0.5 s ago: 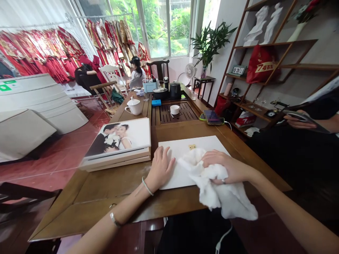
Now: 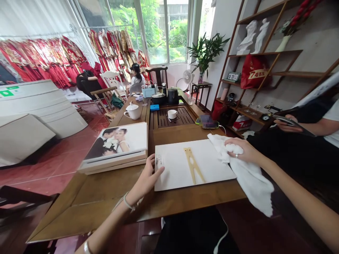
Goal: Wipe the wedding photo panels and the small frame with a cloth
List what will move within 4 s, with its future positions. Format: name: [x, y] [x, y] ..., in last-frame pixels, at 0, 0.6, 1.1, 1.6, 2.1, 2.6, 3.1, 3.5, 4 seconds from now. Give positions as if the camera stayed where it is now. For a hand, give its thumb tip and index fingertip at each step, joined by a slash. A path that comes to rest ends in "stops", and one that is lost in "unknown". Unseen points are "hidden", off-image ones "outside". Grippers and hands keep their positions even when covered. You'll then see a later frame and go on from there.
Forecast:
white cloth: [244, 169] [236, 166] [227, 165] stops
large dark wedding photo panel: [194, 163] [194, 166] [163, 155] [214, 135] [187, 180] [152, 207] [125, 207] [116, 204] [117, 198]
left hand: [162, 164]/[155, 153] [166, 159]/[156, 155] [144, 138]/[138, 130] [163, 157]/[148, 146] [143, 181]/[147, 181] [116, 197]/[118, 200] [102, 192]/[95, 200] [101, 191]/[88, 202] [101, 187]/[90, 197]
right hand: [227, 153]/[225, 148] [219, 151]/[217, 145] [181, 178]/[178, 152] [198, 166]/[199, 160] [229, 187]/[205, 174] [199, 189]/[195, 182] [169, 202]/[176, 200] [158, 203]/[166, 198] [155, 201]/[165, 196]

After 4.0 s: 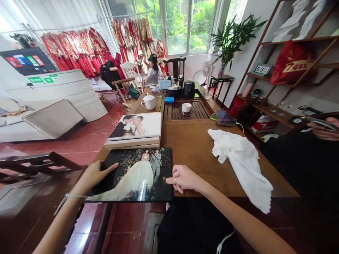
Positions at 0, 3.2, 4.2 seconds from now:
white close-up wedding photo panel: [137, 126] [142, 115] [195, 149]
left hand: [121, 163]/[111, 169] [117, 117]/[123, 120] [168, 159]/[166, 151]
right hand: [165, 182]/[174, 180] [165, 117]/[164, 120] [222, 154]/[222, 158]

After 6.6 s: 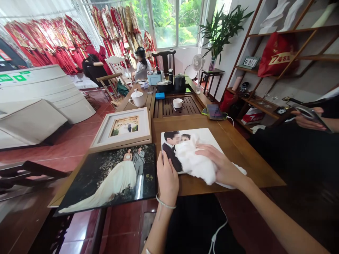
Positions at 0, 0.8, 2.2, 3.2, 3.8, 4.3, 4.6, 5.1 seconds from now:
white cloth: [200, 161] [198, 159] [202, 146] [193, 150] [213, 149] [216, 145] [204, 147] [205, 139]
left hand: [170, 160]/[166, 149] [165, 158]/[162, 149] [178, 155]/[168, 140] [177, 155]/[171, 137] [178, 154]/[167, 140] [182, 154]/[168, 142] [182, 152]/[171, 140] [181, 152]/[171, 139]
right hand: [200, 171]/[194, 155] [194, 168]/[188, 150] [201, 151]/[196, 135] [194, 156]/[188, 141] [212, 154]/[207, 138] [216, 149]/[213, 135] [203, 152]/[198, 137] [206, 146]/[201, 131]

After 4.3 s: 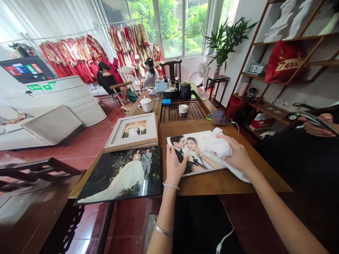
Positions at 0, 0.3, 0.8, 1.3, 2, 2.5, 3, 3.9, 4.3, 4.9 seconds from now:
white cloth: [218, 147] [205, 149] [206, 143] [213, 154] [187, 143] [183, 137] [200, 170] [213, 156] [215, 140] [222, 158]
left hand: [187, 156]/[174, 144] [187, 155]/[176, 143] [186, 154]/[176, 142] [178, 152]/[176, 143] [176, 152]/[177, 142] [174, 152]/[173, 142] [176, 148]/[173, 142] [184, 154]/[180, 144] stops
right hand: [220, 153]/[216, 139] [207, 154]/[202, 141] [210, 149]/[205, 135] [215, 160]/[211, 144] [188, 150]/[183, 137] [183, 144]/[181, 131] [202, 177]/[193, 161] [213, 160]/[208, 146] [214, 143]/[212, 131] [220, 163]/[217, 149]

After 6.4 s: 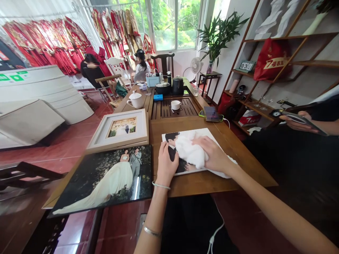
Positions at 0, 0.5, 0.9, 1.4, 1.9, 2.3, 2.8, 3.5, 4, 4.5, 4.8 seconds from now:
white cloth: [194, 151] [202, 138] [176, 143] [173, 138] [197, 170] [219, 147] [206, 140] [209, 148] [188, 148] [208, 140] [185, 136]
left hand: [175, 153]/[170, 142] [175, 153]/[170, 142] [165, 148]/[169, 143] [163, 145]/[160, 139] [171, 148]/[169, 142] [174, 150]/[171, 144] [173, 151]/[173, 143] [174, 151]/[171, 143] [173, 151]/[171, 142] [174, 151]/[171, 143] [169, 148]/[171, 143]
right hand: [197, 159]/[190, 146] [204, 143]/[202, 131] [181, 150]/[175, 140] [173, 146]/[168, 134] [198, 175]/[186, 159] [212, 147]/[214, 139] [205, 142]/[202, 132] [206, 149]/[202, 137] [190, 150]/[183, 139] [207, 142]/[204, 131] [182, 144]/[178, 129]

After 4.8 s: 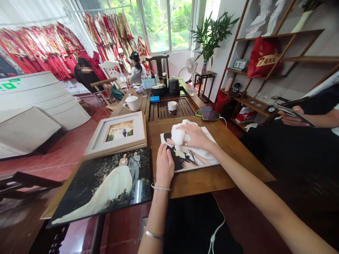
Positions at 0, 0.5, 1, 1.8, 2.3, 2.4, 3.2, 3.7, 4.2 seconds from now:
white cloth: [183, 136] [192, 162] [197, 136] [183, 143] [182, 155] [187, 161] [189, 153] [215, 144] [190, 152]
right hand: [181, 144]/[176, 130] [185, 172]/[182, 155] [186, 137]/[188, 128] [176, 150]/[174, 138] [177, 167]/[173, 154] [184, 173]/[178, 159] [184, 162]/[181, 147] [204, 142]/[203, 132] [183, 162]/[181, 148]

